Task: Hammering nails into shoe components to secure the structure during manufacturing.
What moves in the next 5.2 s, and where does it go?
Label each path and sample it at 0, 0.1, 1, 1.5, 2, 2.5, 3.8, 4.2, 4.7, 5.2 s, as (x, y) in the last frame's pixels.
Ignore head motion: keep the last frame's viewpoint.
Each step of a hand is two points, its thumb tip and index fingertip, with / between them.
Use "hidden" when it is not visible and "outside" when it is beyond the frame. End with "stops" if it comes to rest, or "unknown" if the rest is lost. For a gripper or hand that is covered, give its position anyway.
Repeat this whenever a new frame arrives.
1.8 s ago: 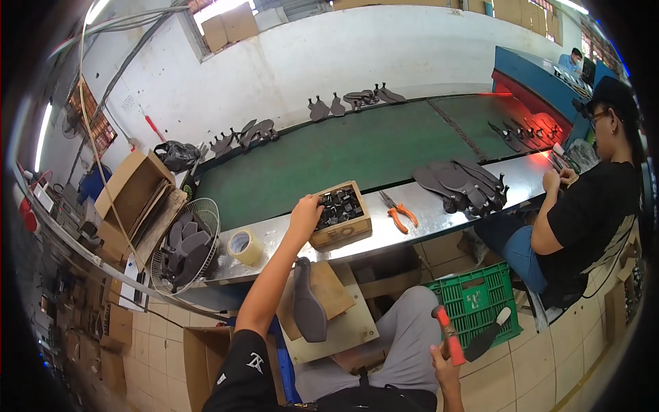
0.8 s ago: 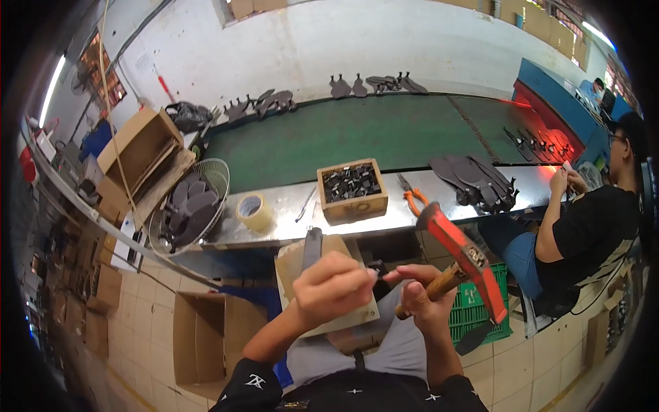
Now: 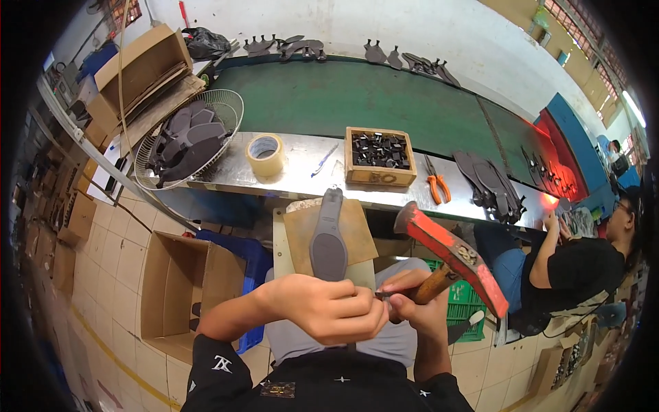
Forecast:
red-headed hammer with wooden handle: (443, 274) (430, 252) (333, 216) (363, 217) (407, 234) (355, 227) (342, 249) stops
dark gray heeled shoe sole: (328, 237) (328, 237) (340, 269) (339, 268) (342, 268) (342, 270) (341, 406) (351, 387) (280, 207) (180, 128)
small black heel tip: (382, 295) (376, 267) (344, 233) (332, 220) (334, 218) (334, 227) (373, 378) hidden hidden hidden
left hand: (369, 305)/(375, 304) (352, 273)/(357, 265) (333, 227)/(328, 215) (335, 229)/(333, 216) (337, 236)/(320, 197) (333, 235)/(329, 223) (355, 395)/(360, 394) (363, 371)/(363, 365) (227, 180)/(230, 181) (225, 159)/(205, 134)
right hand: (389, 300)/(388, 290) (381, 277)/(385, 267) (346, 225)/(340, 212) (367, 246)/(366, 227) (376, 267)/(383, 243) (361, 254)/(365, 244) (369, 385)/(364, 366) (369, 354)/(349, 330) (472, 208)/(478, 200) (516, 155)/(511, 152)

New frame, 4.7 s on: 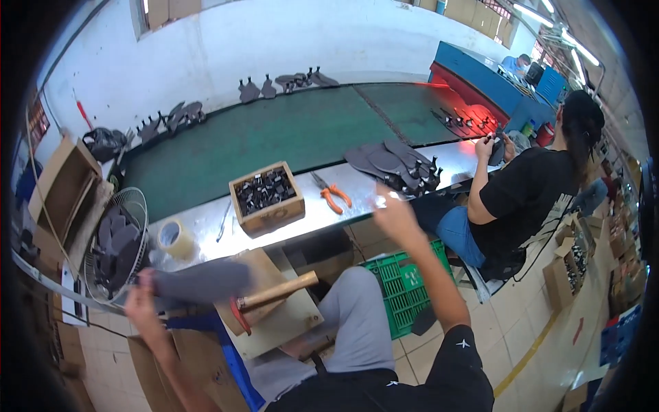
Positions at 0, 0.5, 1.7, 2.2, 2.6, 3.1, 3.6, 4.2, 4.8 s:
red-headed hammer with wooden handle: (266, 297) (266, 297) (274, 295) (257, 284) (394, 298) (406, 288) (340, 250) (256, 234) (235, 272)
dark gray heeled shoe sole: (198, 282) (98, 249) hidden hidden hidden hidden hidden hidden hidden
dark gray heeled shoe sole: hidden (393, 144) (166, 397) (234, 335) (248, 285) (240, 286) (240, 286) (246, 313) (250, 322)
small black heel tip: hidden hidden hidden hidden hidden hidden (284, 274) (242, 262) hidden
left hand: (145, 280)/(150, 278) (140, 261)/(117, 247) (223, 383)/(217, 358) (251, 356)/(257, 346) (249, 268)/(230, 278) (241, 204)/(239, 200) (274, 282)/(278, 272) (249, 273)/(243, 262) (245, 279)/(237, 271)
right hand: (371, 202)/(375, 190) (402, 125)/(397, 125) (302, 298)/(293, 283) (273, 307)/(273, 273) (362, 311)/(358, 309) (378, 295)/(373, 289) (298, 279)/(294, 258) (252, 264)/(252, 261) (249, 274)/(240, 266)

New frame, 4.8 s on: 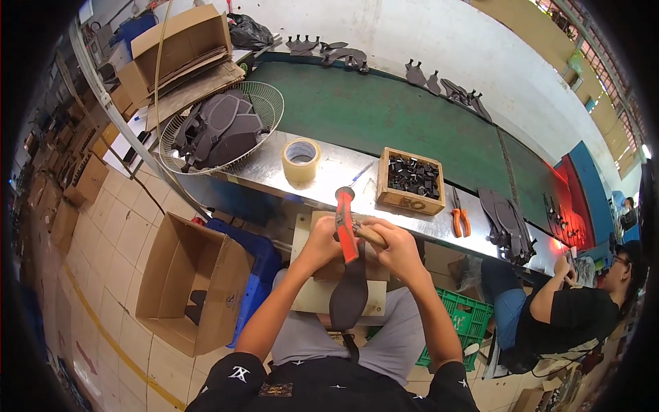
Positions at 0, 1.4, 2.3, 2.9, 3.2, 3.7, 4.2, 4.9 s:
red-headed hammer with wooden handle: (356, 230) (389, 251) (346, 259) (346, 259) (346, 259) (346, 259) (346, 259) (348, 266)
dark gray heeled shoe sole: (351, 285) (349, 290) (319, 407) (312, 408) (321, 398) (332, 319) (250, 109) hidden
dark gray heeled shoe sole: hidden hidden hidden hidden hidden hidden (523, 232) (318, 298)
small black heel tip: hidden (359, 236) (380, 393) (373, 386) hidden hidden hidden hidden
left hand: (358, 241)/(353, 229) (357, 248)/(354, 227) (367, 404)/(372, 403) (359, 402)/(357, 399) (370, 379)/(368, 376) (324, 254)/(327, 258) (267, 164)/(247, 126) (321, 240)/(302, 200)
right hand: (370, 240)/(368, 228) (393, 279)/(398, 255) (380, 400)/(368, 380) (377, 388)/(360, 371) (382, 360)/(356, 346) (457, 273)/(459, 263) (532, 235)/(527, 240) (378, 296)/(382, 279)

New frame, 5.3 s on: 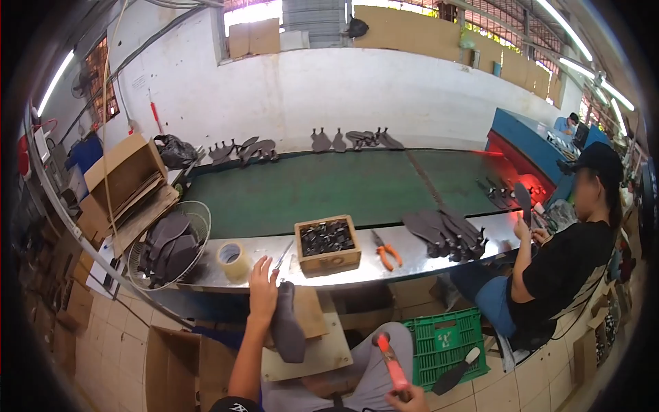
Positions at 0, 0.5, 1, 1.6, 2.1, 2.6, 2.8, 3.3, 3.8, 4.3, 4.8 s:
red-headed hammer with wooden handle: (394, 371) (411, 345) (422, 303) (367, 303) (407, 304) (464, 354) (458, 345) (406, 334) (346, 288) (296, 273) (282, 289)
dark gray heeled shoe sole: (286, 324) (286, 324) (286, 324) (286, 324) (290, 324) (286, 328) (286, 328) (286, 328) (290, 326) (305, 339) (308, 341)
small black heel tip: hidden hidden hidden hidden hidden hidden hidden (338, 350) (305, 307) (289, 299) (288, 301)
left hand: (277, 271)/(272, 262) (306, 234)/(305, 234) (330, 291)/(325, 291) (295, 324)/(287, 317) (288, 311)/(289, 301) (323, 238)/(321, 234) (324, 234)/(321, 228) (329, 363)/(339, 373) (284, 285)/(270, 274) (293, 306)/(287, 296) (291, 306)/(287, 298)
right hand: (389, 392)/(392, 389) (391, 363)/(390, 371) (388, 322)/(380, 321) (319, 329)/(316, 322) (373, 321)/(370, 323) (433, 352)/(429, 366) (429, 343)/(425, 358) (343, 354)/(334, 334) (310, 317)/(312, 310) (295, 299)/(293, 293) (295, 303)/(291, 291)

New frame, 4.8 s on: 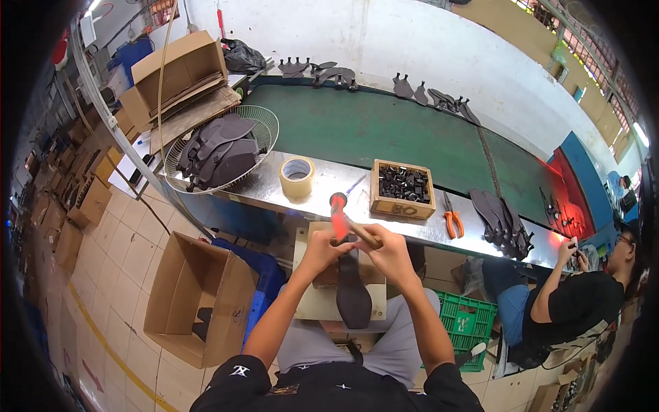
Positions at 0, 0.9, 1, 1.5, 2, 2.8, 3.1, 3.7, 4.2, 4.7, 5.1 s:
red-headed hammer with wooden handle: (350, 225) (374, 243) (428, 240) (403, 247) (355, 248) (350, 268) (350, 268) (350, 268) (350, 268) (365, 277) (463, 302)
dark gray heeled shoe sole: (352, 285) (352, 288) (353, 288) (357, 286) (350, 369) outside (362, 378) (242, 138) hidden hidden hidden
dark gray heeled shoe sole: hidden hidden hidden hidden hidden hidden hidden (512, 219) (390, 244) (339, 299) (362, 257)
small black heel tip: (351, 238) (351, 240) (352, 240) (355, 238) (370, 282) (410, 397) hidden hidden hidden hidden hidden
left hand: (350, 245)/(347, 234) (351, 254)/(348, 225) (353, 258)/(337, 213) (353, 257)/(350, 223) (358, 346)/(362, 340) (403, 405)/outside (394, 348)/(397, 353) (239, 150)/(226, 133) (401, 238)/(403, 199) (327, 232)/(334, 223) (371, 194)/(368, 179)
right hand: (363, 243)/(361, 229) (383, 272)/(387, 250) (419, 282)/(426, 254) (391, 274)/(401, 250) (368, 271)/(368, 248) (409, 407)/(404, 385) (420, 356)/(415, 324) (518, 226)/(526, 226) (441, 232)/(404, 218) (384, 296)/(395, 263) (441, 302)/(437, 299)

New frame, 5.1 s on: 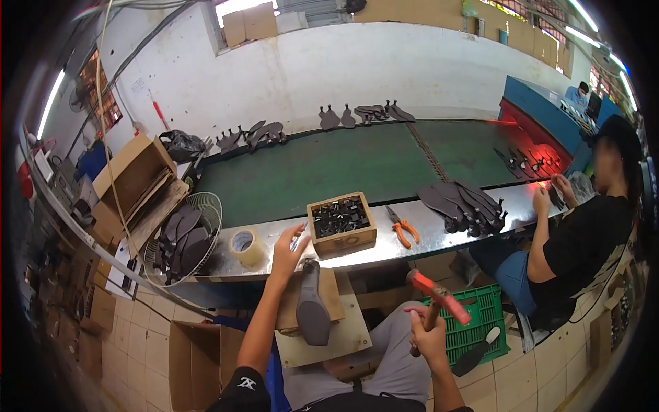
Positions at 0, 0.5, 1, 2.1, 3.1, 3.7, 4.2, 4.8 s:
red-headed hammer with wooden handle: (435, 307) (418, 307) (388, 273) (374, 278) (349, 253) (297, 279) (296, 288) (326, 273)
dark gray heeled shoe sole: (312, 306) (312, 306) (312, 306) (312, 306) (312, 307) (325, 326) stops
small black heel tip: hidden hidden (342, 295) (335, 308) (326, 273) hidden hidden (305, 285)
left hand: (309, 239)/(303, 226) (320, 210)/(318, 199) (335, 299)/(312, 283) (326, 325)/(337, 323) (313, 269)/(311, 258) (308, 290)/(296, 269) (309, 294)/(301, 277) (308, 293)/(302, 291)
right hand: (410, 316)/(407, 313) (404, 314)/(400, 308) (349, 298)/(343, 288) (344, 308)/(339, 302) (333, 280)/(332, 276) (312, 290)/(306, 282) (317, 290)/(302, 283) (319, 285)/(321, 272)

